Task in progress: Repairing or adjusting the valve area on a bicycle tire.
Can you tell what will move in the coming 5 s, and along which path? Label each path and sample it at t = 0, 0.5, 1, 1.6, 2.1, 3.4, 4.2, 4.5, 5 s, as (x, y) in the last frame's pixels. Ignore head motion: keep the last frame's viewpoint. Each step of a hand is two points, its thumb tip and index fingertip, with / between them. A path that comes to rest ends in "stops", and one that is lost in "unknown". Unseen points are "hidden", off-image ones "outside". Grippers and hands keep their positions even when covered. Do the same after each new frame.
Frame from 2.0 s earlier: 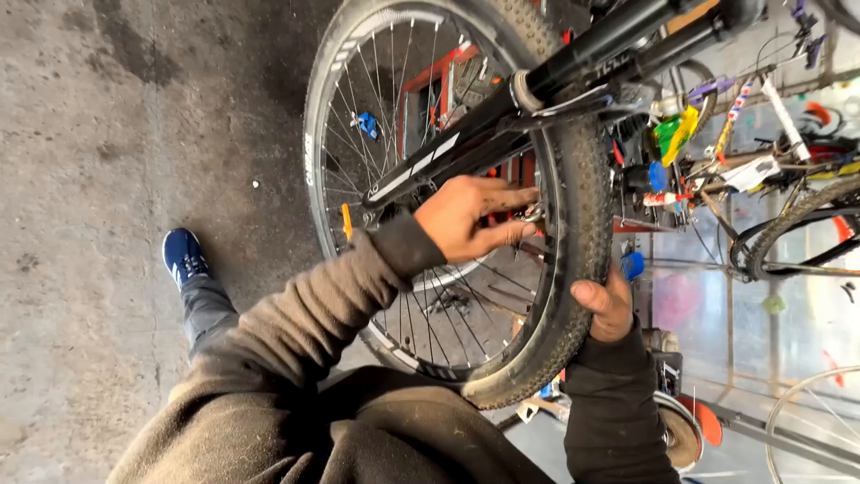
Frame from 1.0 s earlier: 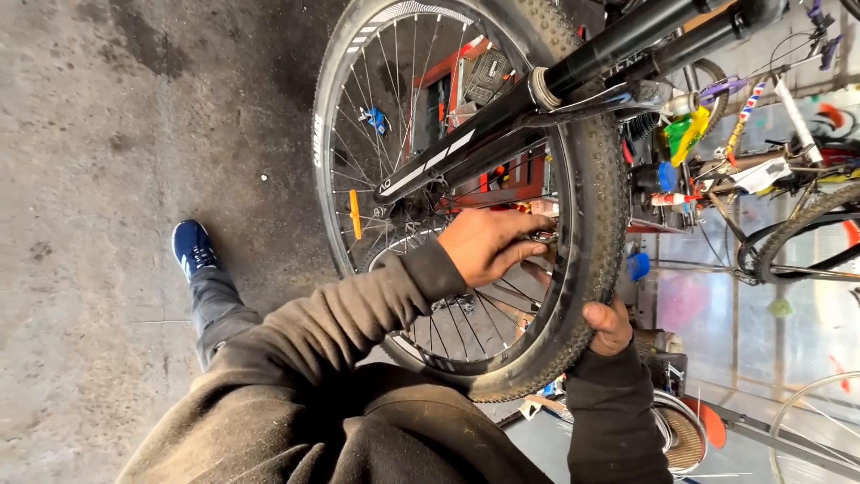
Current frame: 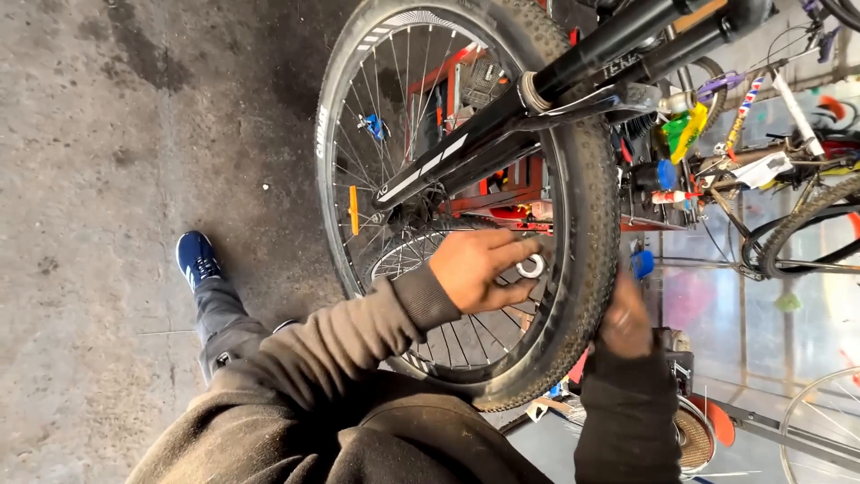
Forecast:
round silver spoke wrench: (529, 265) (530, 233) (537, 230) (532, 248) (520, 235) (531, 232) (518, 201) (521, 201) (525, 211)
left hand: (533, 282)/(539, 246) (539, 255)/(534, 213) (538, 218)/(519, 241) (547, 236)/(549, 219) (528, 250)/(530, 211) (532, 227)/(540, 211) (524, 220)/(525, 176) (528, 218)/(528, 175) (525, 218)/(532, 195)
right hand: (601, 296)/(584, 243) (581, 290)/(568, 245) (549, 285)/(562, 228) (553, 300)/(563, 244) (578, 295)/(577, 236) (562, 290)/(553, 246) (565, 308)/(554, 230) (542, 309)/(554, 248) (561, 248)/(567, 199)

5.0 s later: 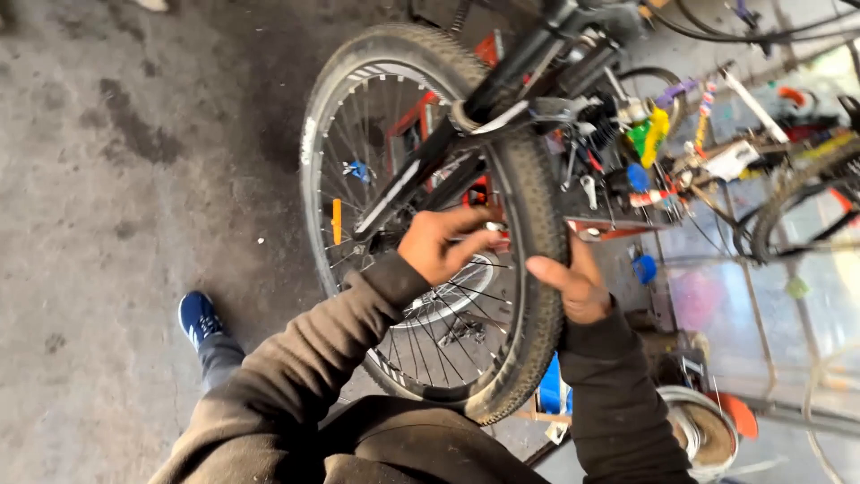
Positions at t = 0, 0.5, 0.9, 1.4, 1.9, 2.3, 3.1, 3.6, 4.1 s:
round silver spoke wrench: (494, 231) (498, 240) (497, 255) (492, 228) (510, 233) (510, 240) (499, 244) (496, 228) (498, 233)
bicycle front wheel with knobby tire and orange reflector: (430, 223) (436, 218) (435, 219) (432, 221) (467, 220) (464, 218) (438, 202) (432, 203) (426, 199)
left hand: (494, 237)/(500, 217) (495, 240)/(506, 227) (503, 284)/(505, 239) (501, 247)/(493, 207) (498, 243)/(509, 221) (504, 260)/(513, 233) (510, 266)/(509, 227) (503, 247)/(499, 211) (500, 221)/(497, 244)
right hand: (538, 262)/(539, 217) (524, 273)/(523, 239) (546, 256)/(538, 221) (529, 277)/(531, 236) (578, 276)/(563, 242) (575, 282)/(554, 235) (538, 306)/(535, 252) (546, 272)/(529, 230) (549, 280)/(530, 238)

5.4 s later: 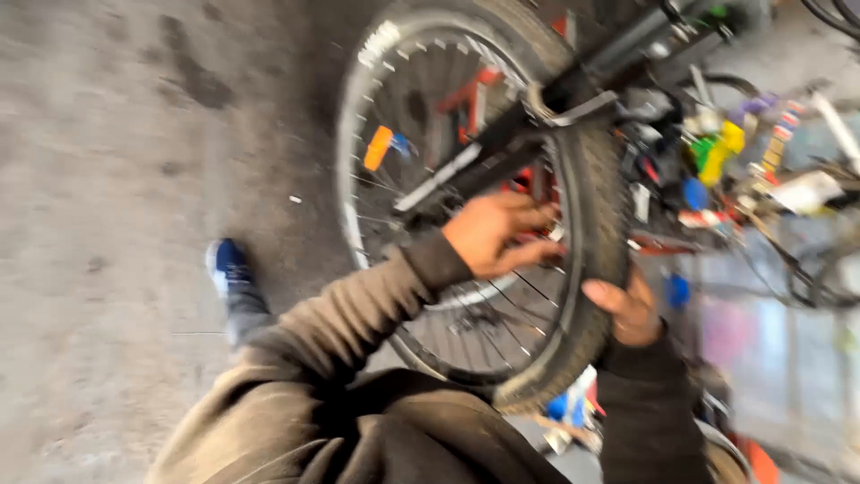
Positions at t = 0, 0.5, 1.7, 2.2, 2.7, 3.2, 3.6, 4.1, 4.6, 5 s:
round silver spoke wrench: (554, 231) (555, 240) (543, 210) (545, 213) (545, 216) (543, 205) (545, 210) (547, 216) (549, 222) (541, 207)
bicycle front wheel with knobby tire and orange reflector: (480, 202) (489, 217) (479, 202) (485, 204) (482, 202) (482, 200) (490, 221) (488, 217) (486, 190) (486, 191)
left hand: (552, 249)/(554, 216) (551, 236)/(557, 232) (547, 227)/(546, 190) (557, 223)/(546, 208) (553, 229)/(552, 208) (548, 218)/(533, 197) (540, 233)/(542, 199) (545, 236)/(548, 198) (557, 229)/(557, 205) (548, 229)/(545, 185)
right hand: (589, 289)/(588, 243) (595, 290)/(578, 242) (587, 312)/(560, 254) (580, 257)/(582, 203) (581, 267)/(580, 221) (576, 253)/(573, 210) (591, 250)/(578, 212) (588, 259)/(579, 210) (570, 281)/(580, 233) (583, 250)/(590, 204)

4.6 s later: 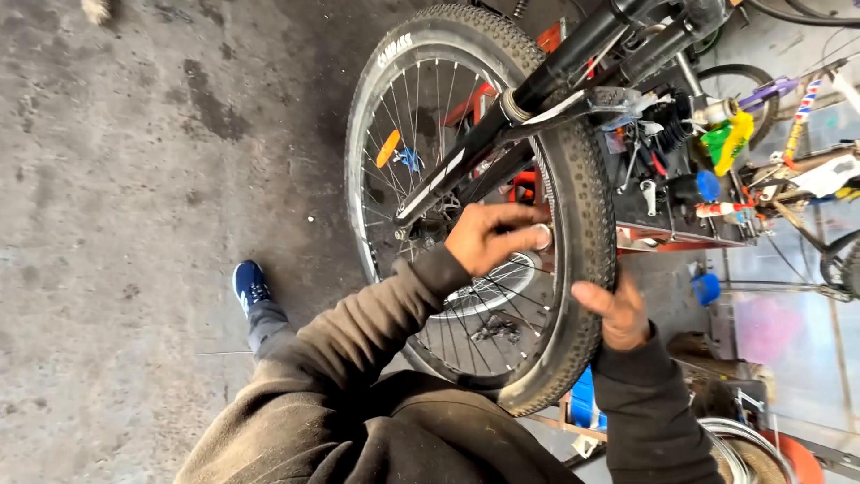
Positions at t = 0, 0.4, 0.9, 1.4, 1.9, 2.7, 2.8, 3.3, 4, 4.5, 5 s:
round silver spoke wrench: (540, 237) (529, 223) (540, 218) (544, 236) (546, 243) (529, 234) (533, 236) (536, 233) (541, 248) (528, 261) (539, 236)
bicycle front wheel with knobby tire and orange reflector: (480, 210) (477, 211) (482, 234) (484, 240) (482, 216) (472, 213) (473, 212) (473, 209) (473, 210) (479, 218) (476, 218)
left hand: (547, 242)/(547, 219) (538, 243)/(531, 201) (543, 237)/(547, 205) (545, 254)/(552, 229) (551, 256)/(552, 226) (534, 255)/(531, 222) (537, 258)/(536, 229) (534, 231)/(539, 241) (540, 259)/(549, 239) (537, 283)/(535, 246) (537, 251)/(545, 222)
right hand: (568, 293)/(576, 244) (576, 261)/(581, 215) (569, 273)/(578, 228) (564, 283)/(574, 229) (561, 289)/(557, 245) (576, 298)/(567, 250) (578, 299)/(569, 253) (581, 299)/(566, 245) (580, 316)/(559, 254) (593, 278)/(583, 229) (592, 293)/(573, 238)

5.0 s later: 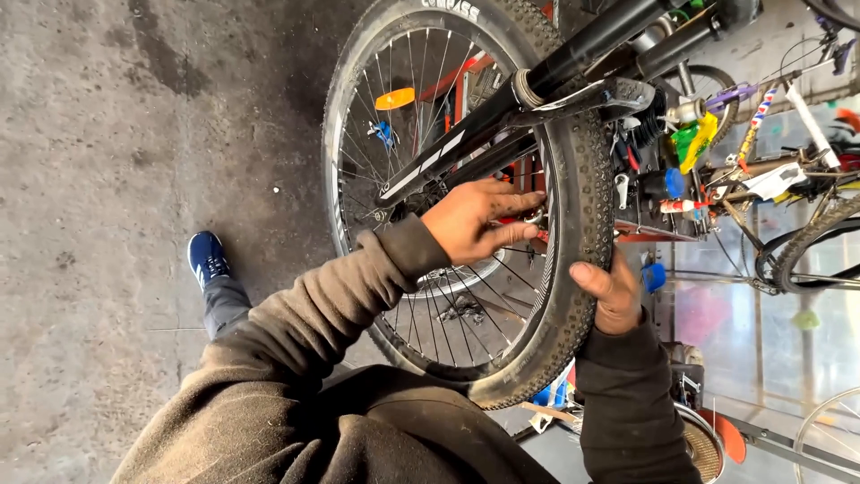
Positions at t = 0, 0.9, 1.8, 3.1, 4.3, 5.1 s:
round silver spoke wrench: (533, 215) (534, 221) hidden (525, 240) (524, 224) (516, 236)
bicycle front wheel with knobby tire and orange reflector: (466, 192) (464, 187) (460, 192) (466, 179) (458, 210) (458, 192)
left hand: (532, 231)/(540, 200) (534, 212)/(543, 196) (533, 218)/(527, 199) (527, 264)/(541, 227) (514, 238)/(527, 213) (524, 254)/(524, 216)
right hand: (582, 276)/(565, 219) (559, 280)/(542, 231) (569, 319)/(566, 266) (558, 267)/(562, 229) (547, 276)/(534, 238) (554, 293)/(545, 248)

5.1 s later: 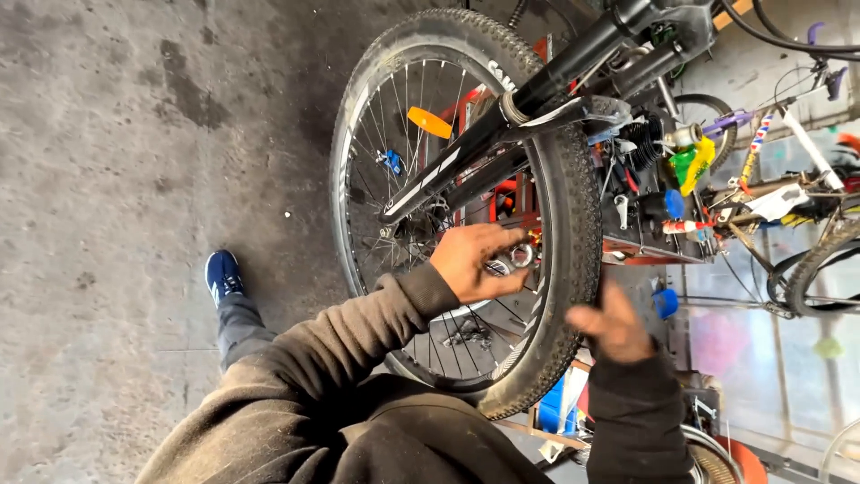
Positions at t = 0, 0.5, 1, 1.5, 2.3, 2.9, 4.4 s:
round silver spoke wrench: (520, 254) (521, 223) (527, 232) (529, 242) (517, 221) hidden (526, 245)
left hand: (529, 271)/(528, 235) (528, 245)/(526, 212) (524, 220)/(529, 223) (531, 258)/(536, 228) (528, 245)/(519, 203) (524, 229)/(534, 207) (533, 269)/(533, 228)
right hand: (559, 308)/(548, 265) (561, 281)/(570, 235) (559, 280)/(566, 231) (565, 294)/(563, 248) (556, 270)/(570, 227) (576, 281)/(560, 241) (576, 260)/(580, 208)

